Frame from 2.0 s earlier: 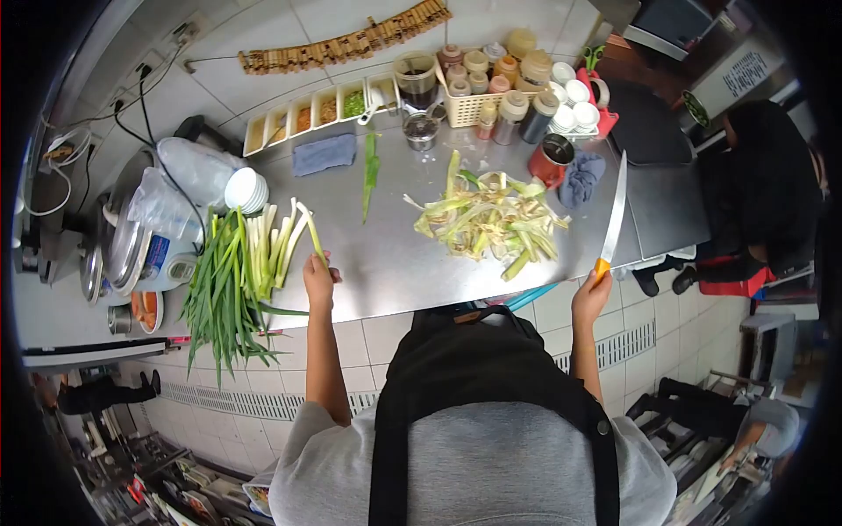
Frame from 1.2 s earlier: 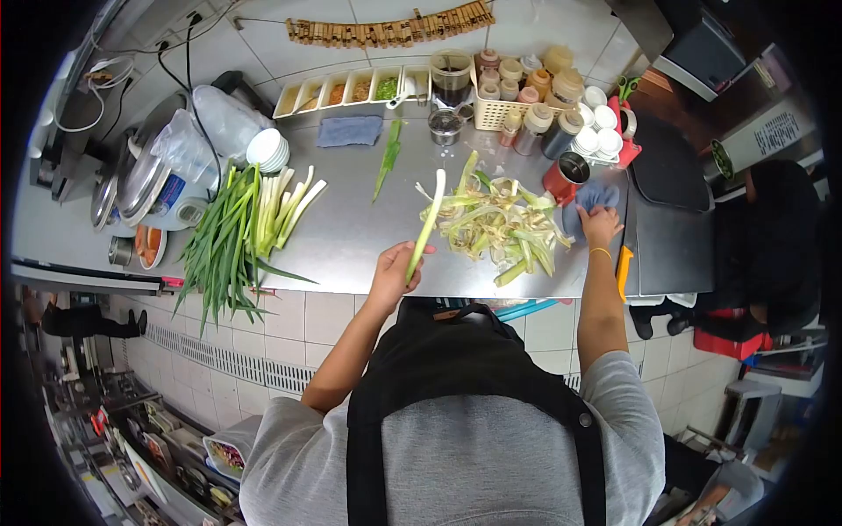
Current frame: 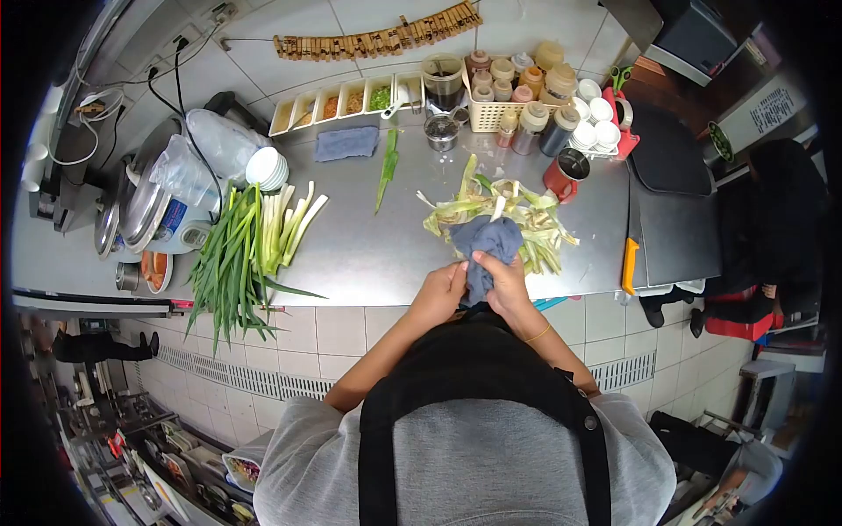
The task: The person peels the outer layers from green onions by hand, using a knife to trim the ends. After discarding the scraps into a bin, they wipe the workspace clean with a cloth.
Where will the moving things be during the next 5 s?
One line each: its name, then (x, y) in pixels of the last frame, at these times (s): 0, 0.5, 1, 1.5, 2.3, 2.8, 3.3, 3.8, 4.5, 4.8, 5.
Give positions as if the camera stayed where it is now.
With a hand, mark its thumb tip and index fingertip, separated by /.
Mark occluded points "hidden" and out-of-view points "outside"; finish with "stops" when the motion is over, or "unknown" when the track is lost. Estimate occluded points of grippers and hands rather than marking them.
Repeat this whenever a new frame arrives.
peeled green onion stalk: (496, 214) (365, 250) (300, 222) stops
crumpled blue-grey cloth: (485, 247) (584, 244) (598, 221) (626, 193) stops
red metal mug: (566, 172) (566, 172) (566, 172) (566, 171) (579, 189) (593, 300) (600, 328) (606, 349) (645, 340) (643, 264) (616, 186)
long green onion leaf: (388, 167) (388, 167) (388, 167) (415, 165) (447, 222) stops
left hand: (466, 262)/(467, 282) (346, 268)/(345, 279) (354, 197)/(343, 182) (422, 191)/(413, 178) (422, 236)/(420, 223) (413, 239)/(411, 225) (413, 244)/(411, 230) (413, 248)/(412, 235) (421, 250)/(419, 238) (417, 253)/(415, 240) (404, 257)/(402, 245)
right hand: (484, 244)/(489, 228) (601, 232)/(606, 220) (591, 186)/(598, 197) (571, 177)/(566, 183) (625, 222)/(620, 245) (662, 402)/(663, 358) (663, 437)/(677, 388) (664, 462)/(687, 398) (698, 421)/(712, 384) (705, 288)/(692, 289) (662, 208)/(657, 231)

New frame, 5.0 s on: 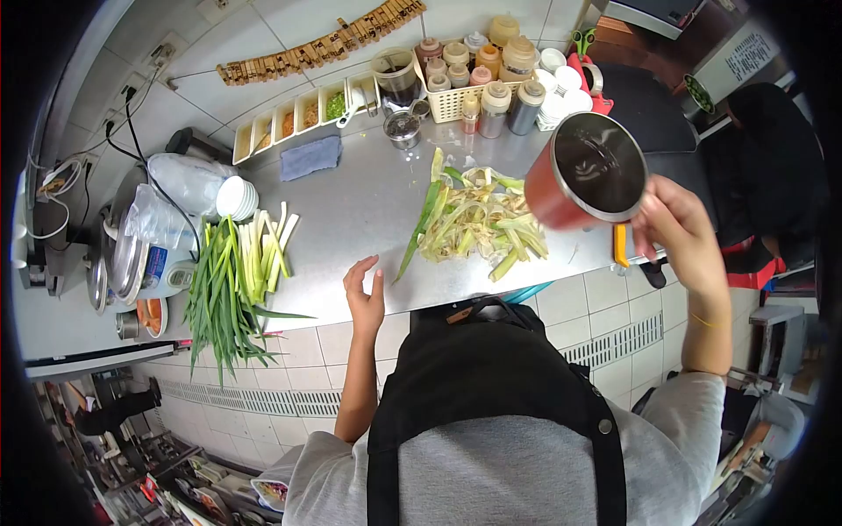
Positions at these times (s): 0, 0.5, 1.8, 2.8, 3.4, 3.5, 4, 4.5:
crumpled blue-grey cloth: (594, 188) (594, 188) (551, 133) (398, 167) (429, 161) (431, 155) (490, 132) (573, 208)
red metal mug: (585, 172) (570, 147) (570, 140) stops
small shiny cup: (403, 129) (403, 129) (397, 132) (281, 347) (313, 275) (336, 234) (402, 134) (403, 135)
left hand: (379, 269)/(376, 257) (366, 282)/(361, 271) (415, 137)/(379, 130) (298, 341)/(270, 342) (333, 275)/(303, 263) (354, 236)/(327, 221) (418, 153)/(377, 136) (375, 257)/(373, 252)
right hand: (644, 189)/(641, 216) (579, 150)/(576, 162) (596, 153)/(597, 122) (405, 144)/(409, 138) (439, 141)/(448, 138) (444, 136)/(452, 134) (543, 123)/(543, 116) (579, 203)/(601, 183)

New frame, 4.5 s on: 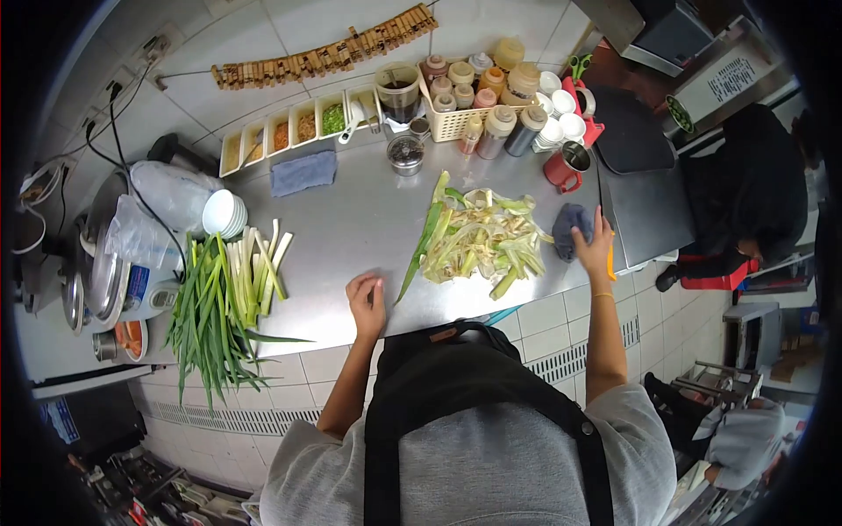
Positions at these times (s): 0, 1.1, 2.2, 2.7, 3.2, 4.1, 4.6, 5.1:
crumpled blue-grey cloth: (572, 230) (576, 227) (576, 227) (498, 213) (499, 204) (499, 204) (499, 204) (474, 182)
long green onion leaf: (422, 245) (417, 246) (402, 222) hidden hidden hidden hidden hidden
bunch of green onion peelings: (482, 238) (485, 230) (449, 204) (415, 168) (373, 228) (411, 234) (404, 238) (367, 248)
left hand: (380, 280)/(378, 274) (498, 254)/(498, 211) (461, 193)/(452, 184) (433, 169)/(424, 157) (381, 222)/(371, 213) (424, 227)/(411, 218) (410, 230)/(406, 220) (363, 243)/(362, 235)
right hand: (577, 225)/(597, 206) (515, 221)/(509, 196) (512, 212)/(510, 206) (502, 228)/(500, 213) (475, 187)/(478, 171) (420, 249)/(422, 221) (423, 233)/(421, 208) (480, 179)/(484, 165)

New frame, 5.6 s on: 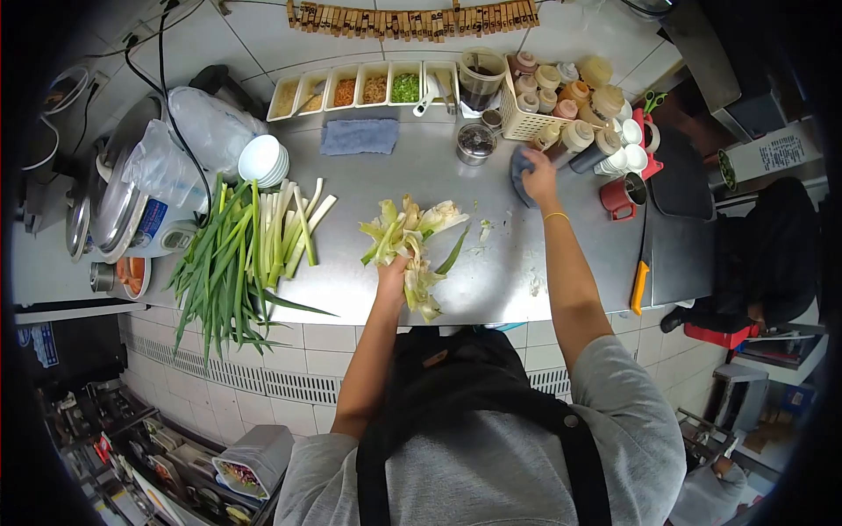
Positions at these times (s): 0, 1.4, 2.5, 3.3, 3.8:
crumpled blue-grey cloth: (526, 175) (509, 189) (542, 189) (516, 182) (455, 213)
bunch of green onion peelings: (410, 246) (394, 257) (411, 262) (404, 267) (390, 268)
left hand: (411, 245)/(411, 235) (396, 262)/(397, 252) (406, 264)/(409, 259) (401, 268)/(403, 260) (385, 269)/(389, 262)
right hand: (521, 168)/(515, 158) (514, 170)/(514, 166) (532, 182)/(539, 168) (513, 168)/(519, 159) (454, 201)/(444, 192)

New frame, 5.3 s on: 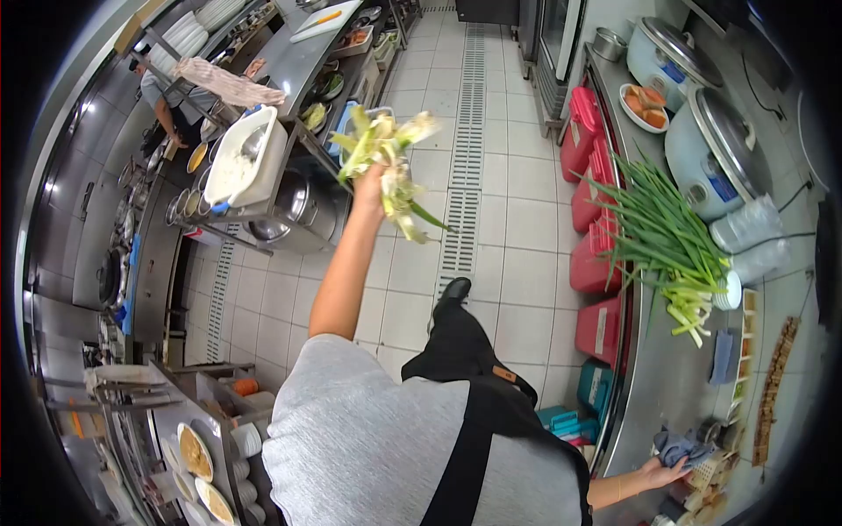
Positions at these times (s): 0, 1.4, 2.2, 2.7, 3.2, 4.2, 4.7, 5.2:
crumpled blue-grey cloth: (682, 448) (556, 456) (559, 521) outside (619, 493) (612, 516) (664, 460) (625, 455)
bunch of green onion peelings: (383, 158) (368, 140) stops
left hand: (389, 153)/(389, 144) (423, 186)/(427, 173) (579, 355)/(583, 353) (584, 477)/(576, 480) (600, 457)/(596, 470) (607, 446)/(600, 457) (609, 445)/(602, 456) (614, 442)/(608, 454)
right hand: (689, 452)/(699, 450) (564, 465)/(576, 471) (569, 525)/(571, 525) outside (611, 504)/(625, 498) (616, 521)/(623, 521) (666, 455)/(672, 452) (621, 452)/(630, 443)

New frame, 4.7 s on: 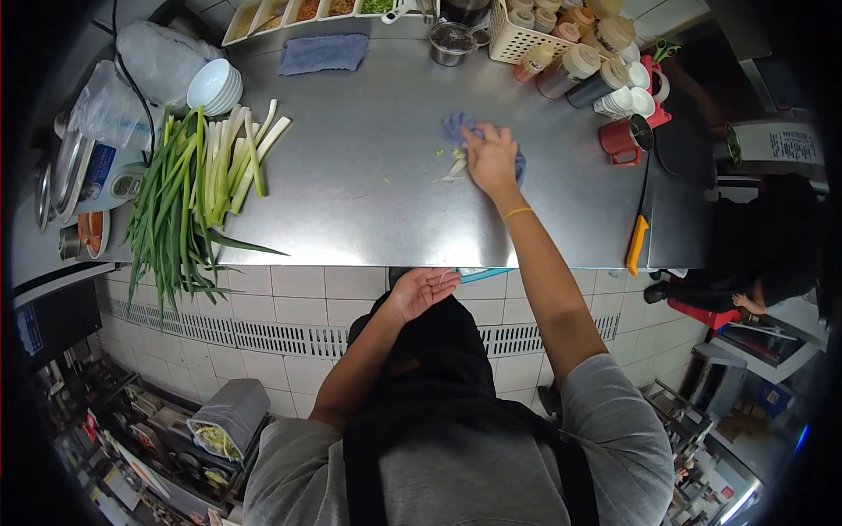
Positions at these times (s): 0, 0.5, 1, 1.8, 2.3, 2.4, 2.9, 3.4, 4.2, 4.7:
crumpled blue-grey cloth: (479, 145) (443, 253) (545, 172) (453, 236) (451, 214) (520, 148) (463, 110) (400, 94) (439, 266) (632, 265)
left hand: (431, 264)/(452, 267) (427, 258)/(447, 261) (411, 265)/(428, 267) (388, 264)/(405, 266) (358, 270)/(363, 271) (343, 279)/(348, 281) (323, 321)/(329, 320) (319, 339)/(324, 338) (322, 304)/(325, 305) (321, 311)/(323, 311)
right hand: (471, 142)/(468, 128) (437, 262)/(422, 249) (543, 148)/(550, 135) (469, 230)/(457, 215) (474, 189)/(469, 180) (535, 125)/(534, 115) (469, 82)/(467, 74) (375, 81)/(376, 72) (446, 272)/(432, 265) (646, 263)/(651, 255)

